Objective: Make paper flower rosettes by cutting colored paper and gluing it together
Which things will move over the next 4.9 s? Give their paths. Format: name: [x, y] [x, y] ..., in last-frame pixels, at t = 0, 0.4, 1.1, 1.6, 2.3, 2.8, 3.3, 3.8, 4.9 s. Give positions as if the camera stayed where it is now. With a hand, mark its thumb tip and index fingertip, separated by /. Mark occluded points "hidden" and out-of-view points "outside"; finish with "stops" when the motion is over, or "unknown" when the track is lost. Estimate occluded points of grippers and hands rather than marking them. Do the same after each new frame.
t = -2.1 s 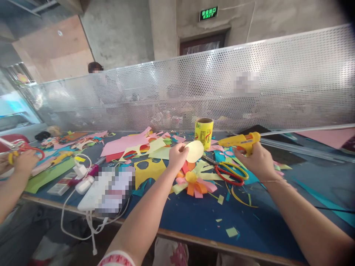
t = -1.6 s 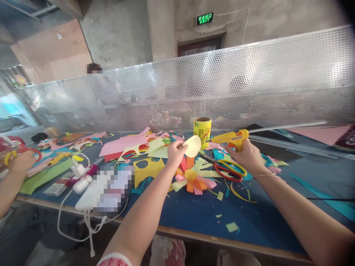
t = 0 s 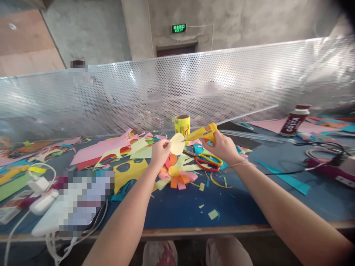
yellow hot glue gun: [204, 133] [184, 154] [181, 156] [180, 155] [181, 153] [184, 150] [187, 149] [190, 152] [181, 159]
pale yellow paper circle: [177, 144] [171, 145] [171, 146] [171, 148] [171, 148] [171, 149] stops
left hand: [170, 143]/[172, 145] [162, 144]/[164, 147] [165, 145]/[166, 146] [165, 146]/[166, 147] [165, 147]/[165, 149] stops
right hand: [203, 141]/[209, 136] [190, 158]/[193, 153] [189, 160]/[190, 156] [188, 158]/[190, 155] [189, 157]/[191, 154] [193, 154]/[193, 152] [197, 153]/[198, 151] [201, 155]/[201, 154] [191, 162]/[192, 161]

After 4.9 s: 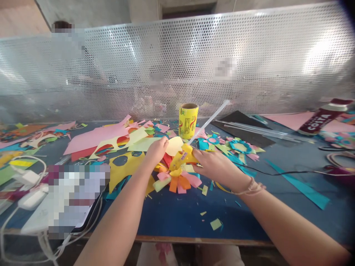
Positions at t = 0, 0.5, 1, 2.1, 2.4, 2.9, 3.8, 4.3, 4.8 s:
yellow hot glue gun: [184, 157] [186, 158] [192, 157] [195, 155] [197, 154] [199, 152] [204, 143] [218, 148] [231, 153]
pale yellow paper circle: [174, 146] [174, 146] [174, 146] [174, 146] [175, 146] [174, 146] [173, 144] [181, 143] [178, 162]
left hand: [167, 143]/[168, 144] [167, 143]/[168, 144] [167, 143]/[168, 144] [168, 143]/[168, 145] [168, 143]/[168, 145] [168, 143]/[169, 146] [166, 140]/[167, 142] [172, 141]/[177, 143] [164, 164]/[171, 165]
right hand: [195, 162]/[196, 160] [197, 163]/[200, 162] [206, 161]/[207, 161] [207, 161]/[210, 161] [209, 161]/[212, 161] [213, 157]/[212, 157] [206, 153]/[215, 147] [205, 140]/[203, 145] [183, 160]/[183, 156]

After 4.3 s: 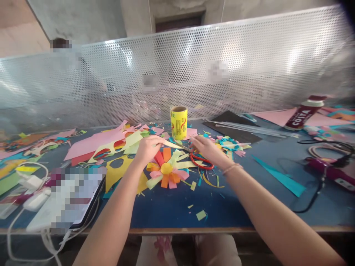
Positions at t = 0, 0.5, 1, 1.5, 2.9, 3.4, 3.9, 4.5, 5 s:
yellow hot glue gun: [204, 146] [217, 150] stops
pale yellow paper circle: [170, 143] [168, 162] [166, 163] [168, 166] [167, 169] [166, 171] [166, 171] stops
left hand: [162, 143]/[167, 144] [155, 163]/[162, 165] [161, 172]/[165, 172] [164, 175]/[172, 174] [160, 173]/[162, 173] [160, 168]/[164, 169] [159, 172]/[163, 167] [160, 174]/[164, 170] [163, 174]/[165, 176]
right hand: [192, 140]/[191, 145] [173, 159]/[174, 156] [178, 159]/[166, 156] [177, 158]/[170, 160] [172, 173]/[172, 175] [172, 169]/[170, 173] [171, 170]/[170, 174] [179, 168]/[177, 171] [177, 170]/[174, 176]

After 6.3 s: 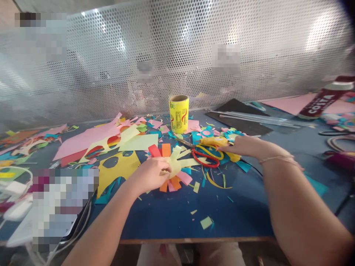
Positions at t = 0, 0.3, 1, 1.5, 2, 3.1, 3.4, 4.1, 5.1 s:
yellow hot glue gun: [219, 143] [217, 144] [206, 143] [196, 142] [180, 147] [196, 147] [198, 146] [191, 150] [197, 146]
left hand: [166, 173]/[171, 176] [170, 173]/[175, 173] [170, 171]/[176, 168] [150, 160]/[152, 160] [152, 163]/[148, 161] [174, 169]/[170, 173] [172, 167]/[171, 173] [170, 168]/[169, 173] [171, 171]/[176, 175]
right hand: [217, 147]/[230, 150] [214, 153]/[225, 155] unknown

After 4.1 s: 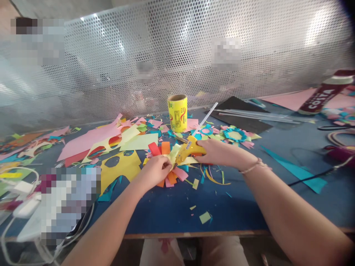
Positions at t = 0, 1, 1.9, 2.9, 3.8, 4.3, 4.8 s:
yellow hot glue gun: [190, 148] [195, 144] [196, 143] [195, 145] stops
left hand: [170, 166]/[169, 171] [171, 168]/[176, 172] [169, 163]/[168, 167] [171, 164]/[175, 163] stops
right hand: [194, 155]/[199, 155] [197, 155]/[201, 149] [198, 153]/[202, 145] [198, 155]/[202, 148] [199, 154]/[202, 151] stops

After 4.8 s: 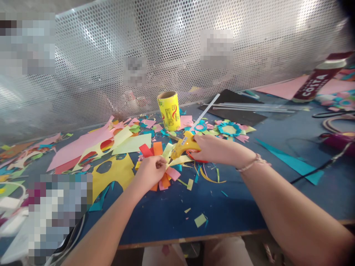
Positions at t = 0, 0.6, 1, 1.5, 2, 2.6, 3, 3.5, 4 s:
yellow hot glue gun: [186, 144] [187, 143] [189, 138] [191, 136] [185, 135] [178, 147] [171, 151] stops
pale yellow paper circle: [166, 160] [166, 159] [167, 160] [161, 165] [159, 166] [158, 165] stops
left hand: [164, 166]/[167, 165] [166, 166]/[169, 167] [167, 165]/[173, 169] [152, 157]/[158, 157] [155, 177]/[156, 174] [153, 173]/[157, 177] [152, 172]/[157, 175] [154, 172]/[159, 174] [150, 171]/[153, 176]
right hand: [192, 151]/[195, 152] [193, 151]/[196, 150] [195, 148]/[196, 145] [193, 145]/[198, 140] [182, 147]/[193, 139] [182, 157]/[188, 147] [179, 157]/[180, 147] [180, 159]/[179, 148] [182, 159]/[181, 151]

